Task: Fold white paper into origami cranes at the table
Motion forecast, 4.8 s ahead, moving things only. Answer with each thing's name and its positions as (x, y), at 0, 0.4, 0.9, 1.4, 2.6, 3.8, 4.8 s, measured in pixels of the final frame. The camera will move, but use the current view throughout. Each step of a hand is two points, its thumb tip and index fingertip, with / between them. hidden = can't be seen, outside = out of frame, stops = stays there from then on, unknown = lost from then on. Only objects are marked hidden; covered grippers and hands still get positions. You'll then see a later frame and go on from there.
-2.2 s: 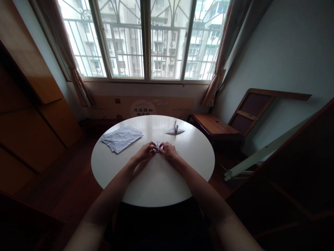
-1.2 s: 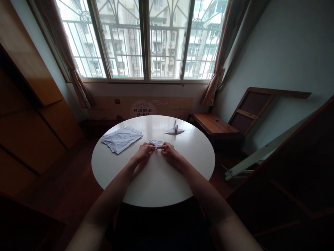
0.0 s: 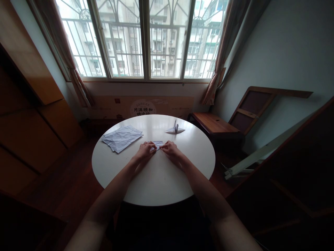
left hand: (156, 150)/(157, 149) (156, 151)/(157, 147) (156, 151)/(157, 142) (159, 152)/(162, 144) (157, 151)/(158, 148) (154, 150)/(157, 147) (150, 151)/(156, 145)

